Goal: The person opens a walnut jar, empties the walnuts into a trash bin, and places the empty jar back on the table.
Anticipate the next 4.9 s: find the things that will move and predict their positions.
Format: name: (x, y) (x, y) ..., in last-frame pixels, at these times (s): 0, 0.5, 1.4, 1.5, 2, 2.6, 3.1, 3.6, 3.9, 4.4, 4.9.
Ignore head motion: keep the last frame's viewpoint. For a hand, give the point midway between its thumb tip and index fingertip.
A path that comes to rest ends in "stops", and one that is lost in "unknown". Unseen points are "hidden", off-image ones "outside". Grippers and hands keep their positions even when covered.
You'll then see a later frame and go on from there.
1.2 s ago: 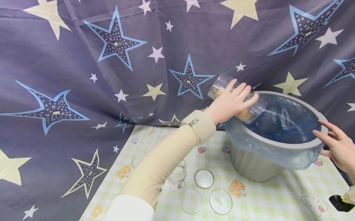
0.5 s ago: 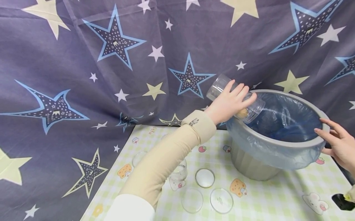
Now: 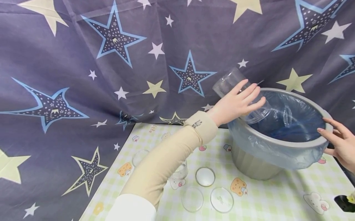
clear plastic jar: (242, 96) (244, 94) (234, 107) (234, 110) (218, 107) (197, 112) (185, 124) (173, 134) (172, 136) (172, 139) (172, 139)
left hand: (250, 99) (250, 100) (233, 110) (232, 112) (212, 109) (192, 114) (182, 124) (169, 130) (168, 132) (168, 137) (167, 137)

